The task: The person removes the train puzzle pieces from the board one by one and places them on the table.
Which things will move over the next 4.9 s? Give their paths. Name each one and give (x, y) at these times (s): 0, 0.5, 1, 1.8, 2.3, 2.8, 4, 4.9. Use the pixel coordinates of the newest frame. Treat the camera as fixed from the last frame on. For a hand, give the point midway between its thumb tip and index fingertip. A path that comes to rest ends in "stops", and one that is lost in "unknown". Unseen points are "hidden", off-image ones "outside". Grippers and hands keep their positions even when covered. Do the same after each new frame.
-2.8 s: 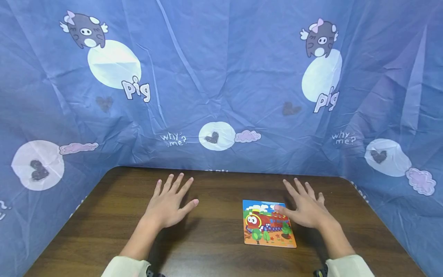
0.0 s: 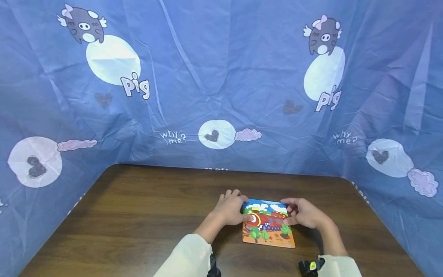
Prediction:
corner puzzle piece with sky and green hill: (253, 208) (253, 209) (253, 208) (252, 208) (252, 208) (252, 208) (253, 205) (238, 196)
left hand: (248, 206) (247, 207) (246, 207) (246, 207) (246, 207) (245, 206) (246, 201) (231, 190)
right hand: (277, 208) (273, 210) (261, 211) (257, 212) (257, 212) (257, 212) (262, 213) (262, 213)

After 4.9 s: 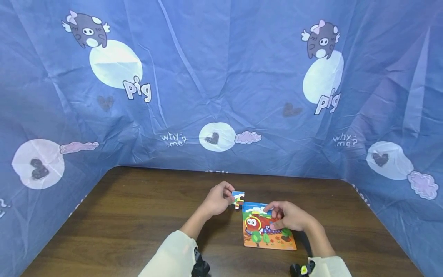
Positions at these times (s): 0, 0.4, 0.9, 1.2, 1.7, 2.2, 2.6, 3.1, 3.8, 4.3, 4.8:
corner puzzle piece with sky and green hill: (238, 199) (221, 196) (200, 194) (192, 195) (183, 199) stops
left hand: (231, 192) (215, 190) (196, 188) (188, 189) (179, 193) (179, 194) (180, 193) (196, 191) (227, 198) (246, 206) (253, 211)

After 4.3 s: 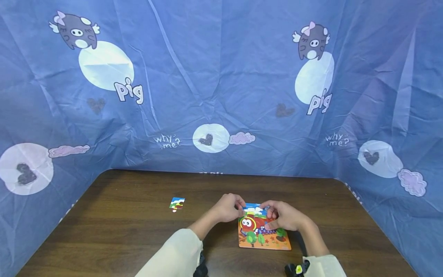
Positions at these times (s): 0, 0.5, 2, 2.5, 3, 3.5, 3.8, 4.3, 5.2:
edge puzzle piece with blue sky and cloud: (260, 212) (260, 212) (261, 212) (261, 211) (261, 210) (261, 210) (262, 210) (260, 208) (237, 202)
left hand: (241, 207) (248, 212) (250, 212) (250, 212) (248, 208) (248, 208) (249, 208) (248, 207) (227, 199)
right hand: (258, 213) (258, 213) (268, 214) stops

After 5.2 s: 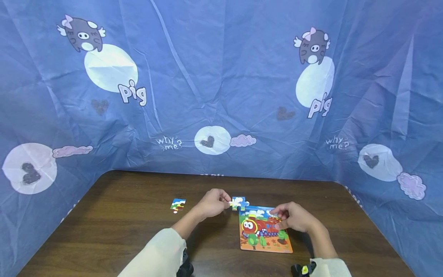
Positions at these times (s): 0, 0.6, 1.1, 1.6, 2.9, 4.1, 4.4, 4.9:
edge puzzle piece with blue sky and cloud: (238, 204) (217, 201) (200, 204) (196, 205) stops
left hand: (227, 200) (207, 198) (191, 201) (187, 201) (206, 200) (258, 212) (263, 215) (264, 217)

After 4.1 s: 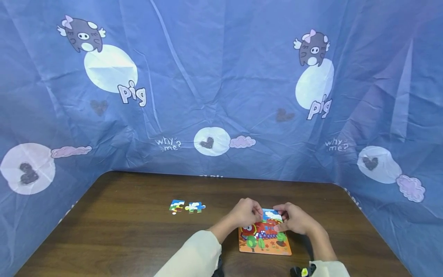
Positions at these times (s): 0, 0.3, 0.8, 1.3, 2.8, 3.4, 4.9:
corner puzzle piece with cloud and red train roof: (274, 217) (274, 217) (274, 216) (274, 215) (268, 212) (253, 207) (215, 206)
left hand: (257, 213) (262, 217) (264, 219) (263, 219) (260, 212) (246, 209) (209, 206)

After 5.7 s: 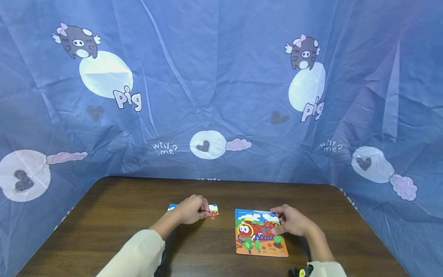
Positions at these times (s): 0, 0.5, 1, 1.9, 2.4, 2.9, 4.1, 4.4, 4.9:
puzzle piece with red train face: (245, 230) (245, 230) (245, 230) (246, 231) (247, 231) (247, 231) (245, 225) (237, 223) (224, 219)
left hand: (206, 210) (216, 212) (234, 219) (241, 227) (241, 226) (241, 226) (235, 219) (229, 216) (215, 214)
right hand: (266, 217) (266, 217) (266, 217) (266, 216) (264, 220) (256, 225) stops

